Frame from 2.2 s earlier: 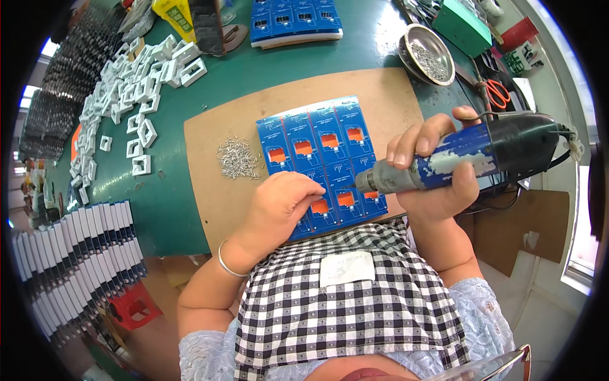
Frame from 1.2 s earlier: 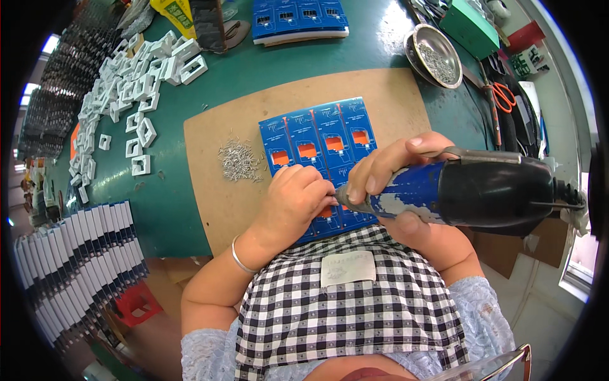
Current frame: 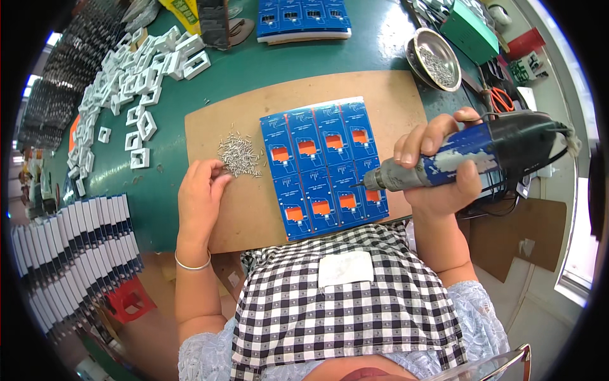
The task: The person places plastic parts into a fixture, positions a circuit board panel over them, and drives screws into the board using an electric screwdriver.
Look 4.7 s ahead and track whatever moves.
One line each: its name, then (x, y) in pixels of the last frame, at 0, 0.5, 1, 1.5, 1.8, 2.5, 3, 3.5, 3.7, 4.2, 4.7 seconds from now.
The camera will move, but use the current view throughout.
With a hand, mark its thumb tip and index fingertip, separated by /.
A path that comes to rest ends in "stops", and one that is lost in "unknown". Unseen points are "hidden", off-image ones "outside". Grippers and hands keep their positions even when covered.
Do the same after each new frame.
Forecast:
blue and black electric screwdriver: (471, 154) (476, 175) (480, 181) (461, 180) (442, 186) (431, 148) (489, 180) (489, 176) (486, 175) (489, 183) (475, 194)
left hand: (224, 174)/(218, 172) (224, 175)/(220, 174) (326, 199)/(329, 192) (334, 197)/(333, 188) (335, 194)/(333, 186) (234, 123)/(237, 116) (224, 131)/(227, 130) (324, 178)/(329, 173) (344, 191)/(350, 186) stops
right hand: (477, 168)/(458, 104) (478, 196)/(464, 123) (477, 205)/(465, 128) (423, 227)/(429, 128) (392, 229)/(413, 135) (411, 177)/(403, 103) (487, 204)/(481, 127) (488, 194)/(478, 128) (485, 193)/(474, 128) (484, 202)/(477, 133) (422, 211)/(454, 141)

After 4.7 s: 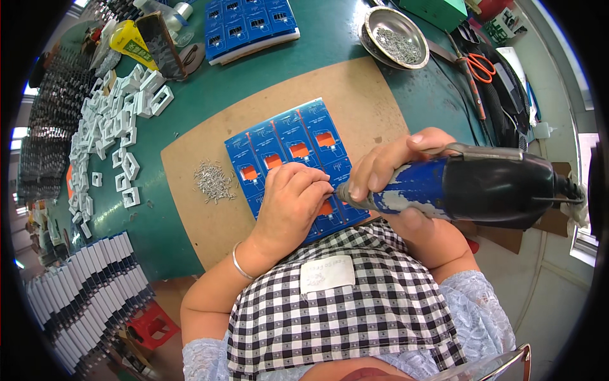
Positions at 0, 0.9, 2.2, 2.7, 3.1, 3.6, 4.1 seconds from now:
blue and black electric screwdriver: (445, 190) (453, 182) (414, 141) (475, 172) (469, 175) (442, 184) (408, 198)
left hand: (323, 198)/(327, 188) (324, 197)/(329, 188) (210, 158)/(209, 155) (317, 194)/(318, 190) (327, 193)/(329, 187) (329, 194)/(330, 186) (238, 159)/(237, 151)
right hand: (384, 217)/(409, 132) (410, 214)/(428, 118) (396, 173)/(391, 96) (472, 195)/(461, 113) (453, 199)/(449, 116) (382, 217)/(406, 133) (351, 229)/(376, 153)

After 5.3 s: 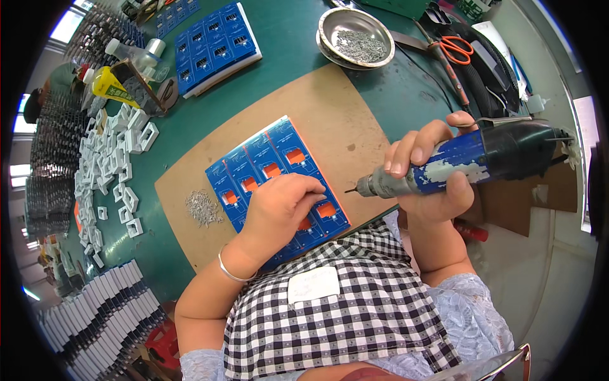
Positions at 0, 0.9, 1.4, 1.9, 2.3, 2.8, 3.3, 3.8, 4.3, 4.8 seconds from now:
blue and black electric screwdriver: (462, 159) (449, 165) (450, 167) (446, 169) (443, 170) (432, 178) (397, 179) (401, 118) (394, 182) (263, 103)
left hand: (317, 199)/(319, 190) (323, 201)/(321, 197) (324, 201)/(323, 196) (321, 200)/(322, 195) (326, 198)/(326, 193) (329, 196)/(327, 191) (329, 198)/(327, 186) (326, 196)/(323, 181) (204, 197)/(199, 188) (218, 206)/(215, 203)
right hand: (467, 183)/(451, 106) (437, 197)/(425, 105) (436, 198)/(424, 105) unknown

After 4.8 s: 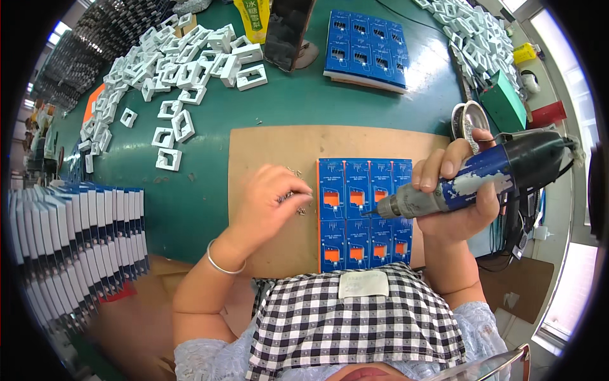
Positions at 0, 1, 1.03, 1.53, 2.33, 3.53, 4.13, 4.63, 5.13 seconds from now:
blue and black electric screwdriver: (480, 177) (433, 136) (423, 127) (387, 113) (409, 58) (457, 158) (455, 161) (470, 173) (461, 163)
left hand: (302, 195)/(302, 190) (323, 192)/(326, 186) (321, 189)/(324, 183) (312, 187)/(316, 180) (97, 259)/(156, 225) (254, 178)/(254, 160) (265, 173)/(266, 169) (330, 189)/(332, 185) (329, 190)/(334, 181)
right hand: (499, 185)/(472, 119) (407, 167)/(400, 83) (380, 160)/(383, 80) (316, 159)/(337, 87) (327, 136)/(337, 104) (480, 164)/(456, 101) (461, 171)/(442, 117) (465, 187)/(454, 130) (435, 181)/(440, 115)

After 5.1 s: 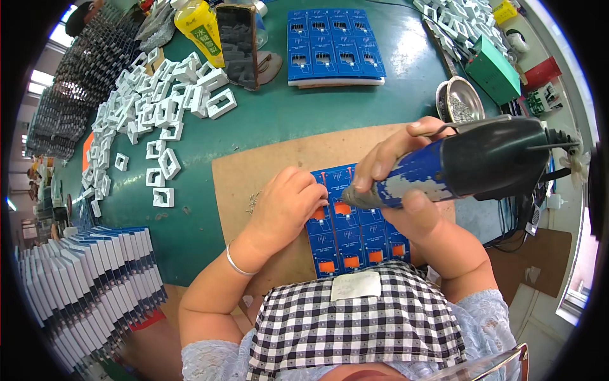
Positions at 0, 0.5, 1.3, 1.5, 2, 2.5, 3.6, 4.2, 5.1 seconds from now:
blue and black electric screwdriver: (440, 171) (402, 169) (403, 133) (430, 161) (452, 171) (469, 179) (401, 174) (380, 173) (402, 174)
left hand: (318, 203)/(320, 195) (321, 200)/(320, 192) (252, 191)/(253, 181) (265, 202)/(267, 192) (251, 193)/(255, 186) (324, 203)/(326, 195) (327, 200)/(325, 193) (326, 201)/(331, 188) (237, 200)/(236, 185)
right hand: (406, 200)/(412, 114) (333, 221)/(344, 130) (404, 141)/(383, 88) (436, 175)/(410, 107) (453, 188)/(433, 121) (476, 195)/(455, 129) (328, 213)/(343, 138) (317, 213)/(317, 154) (400, 197)/(377, 135)

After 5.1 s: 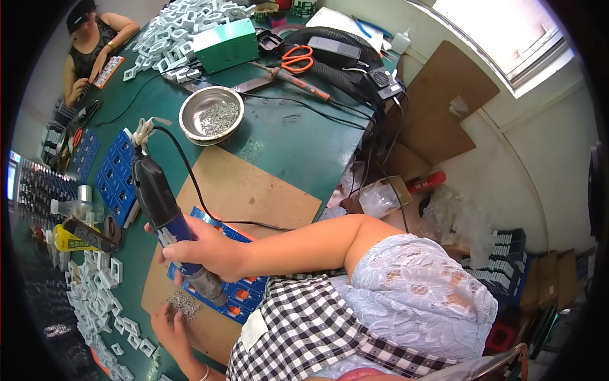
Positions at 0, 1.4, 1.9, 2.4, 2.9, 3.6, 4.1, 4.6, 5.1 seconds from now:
blue and black electric screwdriver: (174, 231) (197, 171) (160, 205) (156, 231) (161, 199) (193, 175) (198, 168) (202, 165) (203, 170)
left hand: (177, 316)/(167, 308) (205, 262)/(201, 258) (205, 260)/(198, 257) (205, 259)/(198, 254) (212, 251)/(203, 246) (185, 293)/(181, 292) (178, 297)/(175, 295) stops
right hand: (165, 256)/(150, 226) (193, 162)/(176, 150) (156, 240)/(142, 188) (171, 279)/(129, 252) (158, 225)/(146, 184) (181, 175)/(166, 150) (186, 169)/(173, 147) (190, 164)/(180, 143) (199, 165)/(181, 147)

